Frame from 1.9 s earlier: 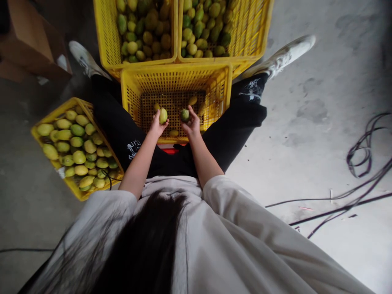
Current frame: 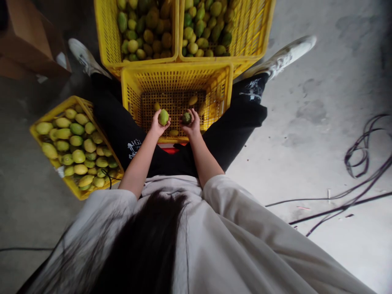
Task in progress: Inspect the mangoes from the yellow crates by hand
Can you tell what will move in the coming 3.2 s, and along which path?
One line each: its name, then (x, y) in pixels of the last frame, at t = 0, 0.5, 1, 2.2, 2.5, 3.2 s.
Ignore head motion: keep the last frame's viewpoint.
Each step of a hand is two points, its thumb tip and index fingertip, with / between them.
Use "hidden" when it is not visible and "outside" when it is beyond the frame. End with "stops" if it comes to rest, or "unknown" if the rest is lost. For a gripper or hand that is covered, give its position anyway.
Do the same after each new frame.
yellow-green mango: (164, 118) (165, 117) (162, 118) (164, 119) (163, 120) (154, 114)
left hand: (160, 107)/(166, 109) (162, 109)/(165, 109) (160, 107)/(166, 110) (163, 109)/(167, 111) (160, 111)/(166, 109) (149, 107)/(152, 105)
right hand: (190, 108)/(188, 110) (191, 110)/(188, 109) (191, 111)/(191, 110) (188, 107)/(187, 111) (189, 111)/(187, 113) (196, 114)/(197, 115)

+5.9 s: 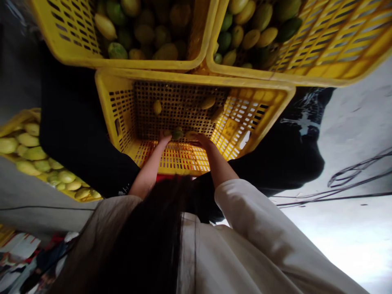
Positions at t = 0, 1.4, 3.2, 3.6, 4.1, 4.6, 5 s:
yellow mango: hidden (171, 128) (162, 158) (165, 156) (164, 153) (163, 151) (166, 156)
small yellow mango: (191, 135) (185, 125) (190, 142) (192, 139) (190, 137) (195, 142) (192, 137)
right hand: (191, 136)/(191, 133) (187, 121)/(184, 117) (189, 133)/(191, 134) (195, 131)/(194, 132) (193, 134)/(195, 130) (197, 137)/(195, 132) (196, 130)/(195, 133)

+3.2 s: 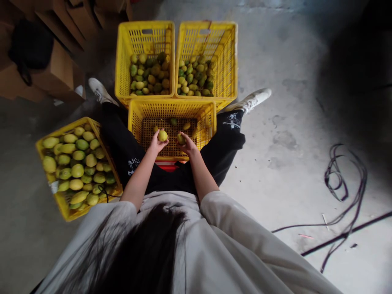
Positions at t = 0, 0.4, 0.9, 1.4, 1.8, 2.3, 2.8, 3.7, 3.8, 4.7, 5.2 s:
left hand: (160, 128)/(163, 128) (163, 130)/(164, 130) (160, 130)/(164, 131) (159, 129)/(163, 129) (164, 127)/(164, 131) (165, 131)/(169, 132) (165, 135)/(166, 132) (161, 132)/(164, 129) stops

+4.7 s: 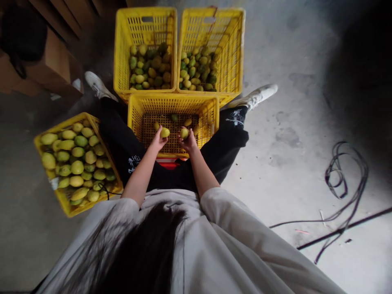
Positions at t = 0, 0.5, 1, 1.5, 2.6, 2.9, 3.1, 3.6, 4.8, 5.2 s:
left hand: (161, 124)/(164, 128) (162, 126)/(165, 127) (163, 127)/(164, 127) (167, 133)/(164, 126) (166, 128)/(166, 129) (165, 129)/(165, 128) (164, 130)/(163, 129) (162, 129)/(160, 129) stops

